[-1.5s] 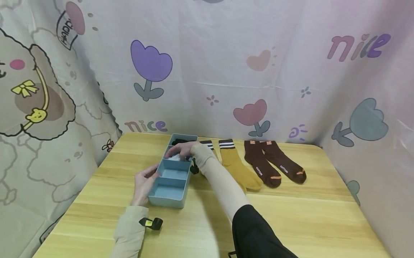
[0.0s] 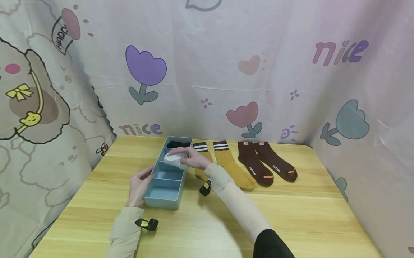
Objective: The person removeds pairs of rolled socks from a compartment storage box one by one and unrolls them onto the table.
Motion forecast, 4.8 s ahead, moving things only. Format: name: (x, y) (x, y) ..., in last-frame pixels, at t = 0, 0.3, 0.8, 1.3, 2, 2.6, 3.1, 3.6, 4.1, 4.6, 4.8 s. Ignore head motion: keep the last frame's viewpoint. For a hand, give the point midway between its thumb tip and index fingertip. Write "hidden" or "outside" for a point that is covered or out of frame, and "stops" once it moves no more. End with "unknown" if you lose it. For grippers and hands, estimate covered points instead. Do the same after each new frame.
white ankle sock: (175, 160) (183, 176) (206, 199) (214, 210) (215, 211) (216, 211) (217, 211) (218, 212) (215, 212) (214, 215) (215, 215)
white ankle sock: (175, 160) (183, 176) (206, 199) (214, 210) (215, 211) (216, 211) (217, 211) (218, 212) (215, 213) (214, 217) (215, 218)
left hand: (147, 171) (147, 171) (147, 170) (149, 164) (207, 213) (207, 215) (207, 217) (204, 218) (203, 221) (197, 222) (202, 219)
right hand: (170, 160) (178, 176) (200, 201) (209, 213) (212, 213) (215, 212) (215, 212) (218, 211) (216, 214) stops

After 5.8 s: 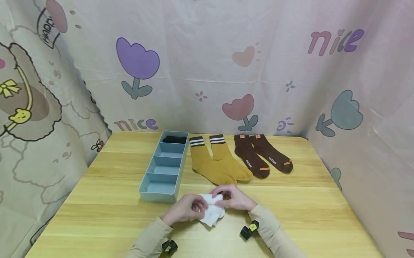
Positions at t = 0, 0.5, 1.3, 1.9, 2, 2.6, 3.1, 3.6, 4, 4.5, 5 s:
white ankle sock: (212, 210) (211, 210) (210, 211) (211, 212) (211, 212) (212, 214) stops
left hand: (200, 215) (201, 215) (201, 219) (198, 220) (198, 220) (196, 219) (194, 216) (194, 207) (194, 201) (198, 202) (196, 195)
right hand: (210, 204) (208, 195) (208, 199) (212, 192) (211, 192) (215, 192) (226, 200) (227, 207) (230, 212) (231, 214) (229, 219)

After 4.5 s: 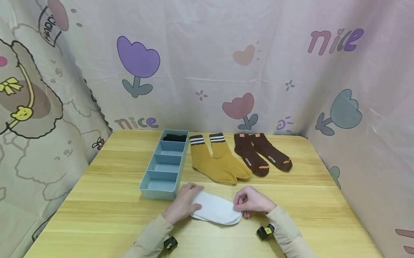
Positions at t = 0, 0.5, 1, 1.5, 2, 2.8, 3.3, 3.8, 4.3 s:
white ankle sock: (216, 209) (215, 207) (212, 207) (211, 208) (209, 208) (216, 201) (235, 200) (237, 201) (233, 203)
white ankle sock: (215, 214) (213, 212) (209, 212) (209, 213) (206, 215) stops
left hand: (197, 200) (196, 192) (196, 188) (196, 187) (196, 187) (199, 177) (214, 185) (217, 194) (212, 194)
right hand: (231, 212) (229, 217) (224, 221) (224, 220) (223, 224) (234, 217) (254, 209) (257, 213) (252, 214)

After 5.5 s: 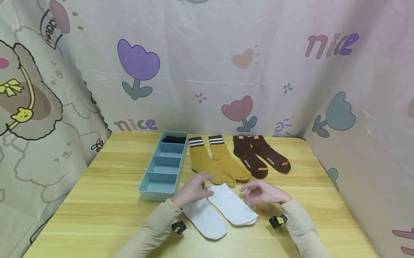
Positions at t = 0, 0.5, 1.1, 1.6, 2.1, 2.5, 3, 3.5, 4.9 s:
left hand: (210, 188) (179, 166) (145, 160) (145, 160) (145, 163) stops
right hand: (241, 201) (230, 182) (210, 165) (195, 155) (182, 143) (174, 137) (166, 136) (163, 139) (163, 136)

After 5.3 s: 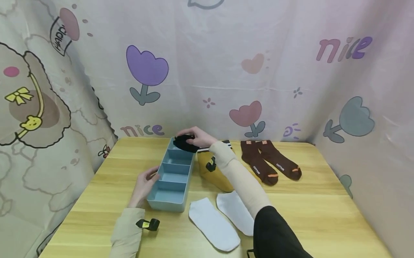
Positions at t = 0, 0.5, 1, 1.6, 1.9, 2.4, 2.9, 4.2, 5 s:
pair of black socks: (185, 143) (215, 161) (252, 184) (275, 203) (277, 206) (278, 207) (281, 209) stops
left hand: (154, 172) (152, 171) (164, 165) (251, 203) (260, 206) (262, 207) (263, 208) (267, 215) (272, 215)
right hand: (176, 139) (206, 157) (242, 178) (268, 198) (270, 201) (273, 201) (277, 202) (277, 197) (280, 193)

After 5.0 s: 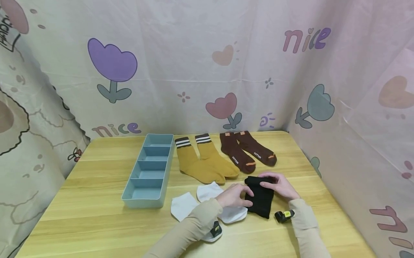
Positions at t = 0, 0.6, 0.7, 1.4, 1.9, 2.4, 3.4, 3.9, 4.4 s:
right hand: (256, 181) (255, 179) (252, 179) (257, 173) (259, 177) (260, 177) (259, 174) (258, 176) (262, 167)

